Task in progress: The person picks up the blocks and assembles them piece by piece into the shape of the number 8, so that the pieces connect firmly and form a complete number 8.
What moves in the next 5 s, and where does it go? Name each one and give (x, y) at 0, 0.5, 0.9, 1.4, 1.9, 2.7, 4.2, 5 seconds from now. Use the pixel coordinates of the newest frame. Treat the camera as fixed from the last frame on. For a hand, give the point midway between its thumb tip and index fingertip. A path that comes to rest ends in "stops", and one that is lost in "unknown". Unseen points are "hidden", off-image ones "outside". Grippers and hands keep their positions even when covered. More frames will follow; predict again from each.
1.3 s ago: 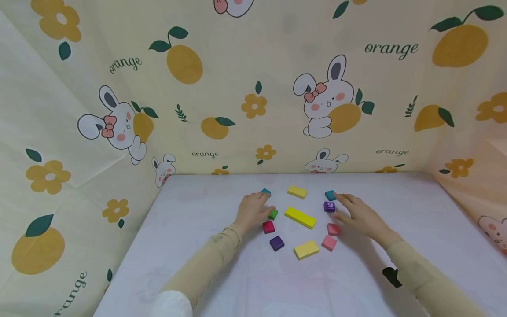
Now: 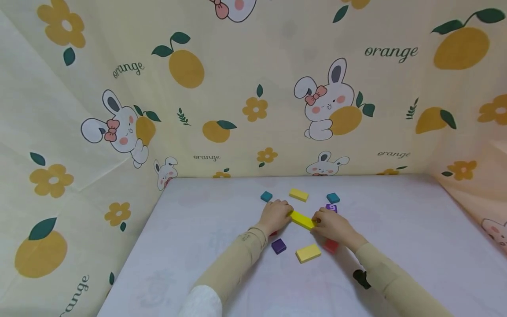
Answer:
pink square block: (336, 234) (336, 234) (336, 234) (336, 234) (336, 234) (336, 234) (332, 230) (325, 229)
right hand: (316, 227) (316, 227) (316, 225) (316, 222) (317, 220) (319, 217) (337, 230) (329, 229)

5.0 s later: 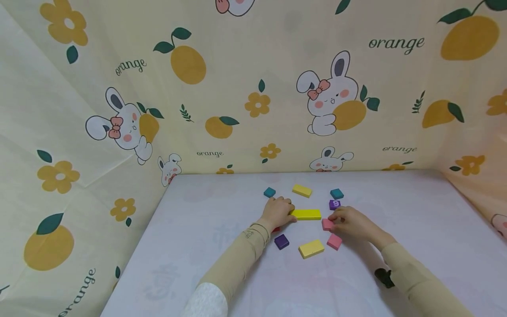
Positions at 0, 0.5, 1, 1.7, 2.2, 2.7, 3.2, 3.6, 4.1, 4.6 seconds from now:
purple block with a white 9: (334, 204) (334, 204) (334, 204) (334, 204) (334, 205) (334, 204) (330, 205) (323, 206) stops
right hand: (333, 224) (332, 224) (332, 223) (335, 215) (341, 206) (341, 204) (336, 205) (330, 206) stops

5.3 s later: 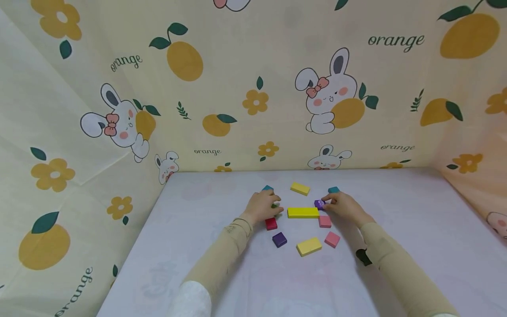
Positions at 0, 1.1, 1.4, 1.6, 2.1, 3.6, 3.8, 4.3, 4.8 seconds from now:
left hand: (287, 205) (280, 208) (282, 207) (283, 206) (285, 205) (284, 204) (282, 205) (277, 217) (274, 224)

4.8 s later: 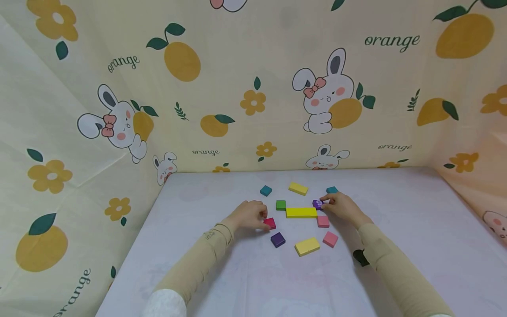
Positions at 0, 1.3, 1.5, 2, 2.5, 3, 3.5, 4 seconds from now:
red square block: (269, 224) (281, 222) stops
left hand: (272, 224) (283, 222) stops
right hand: (325, 203) (325, 203) (325, 203) (325, 204) (325, 204) (325, 203) (325, 203) (331, 215)

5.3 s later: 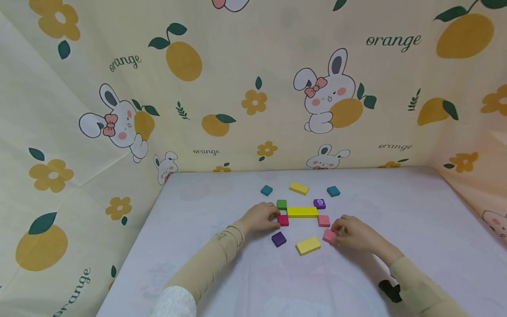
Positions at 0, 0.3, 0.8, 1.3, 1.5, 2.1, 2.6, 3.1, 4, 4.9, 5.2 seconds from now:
dark purple square block: (279, 239) (279, 239) (279, 239) (279, 239) (279, 239) (279, 239) (279, 239) (279, 238) (286, 236) (288, 232) (288, 231)
left hand: (285, 221) (285, 221) (285, 221) (285, 221) (285, 221) (282, 221) (280, 239) (279, 241) (286, 238) (288, 234) (289, 234)

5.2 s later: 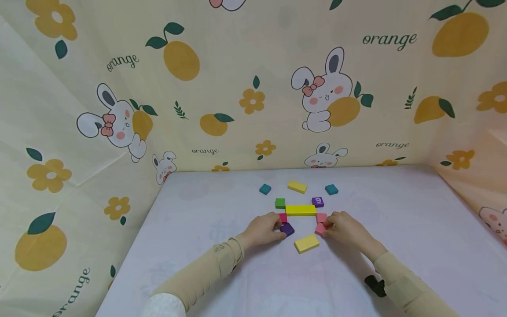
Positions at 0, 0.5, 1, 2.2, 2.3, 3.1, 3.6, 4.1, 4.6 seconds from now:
right hand: (328, 232) (327, 232) (327, 232) (314, 242) (314, 241) (313, 238) (313, 237) (313, 238) (315, 230)

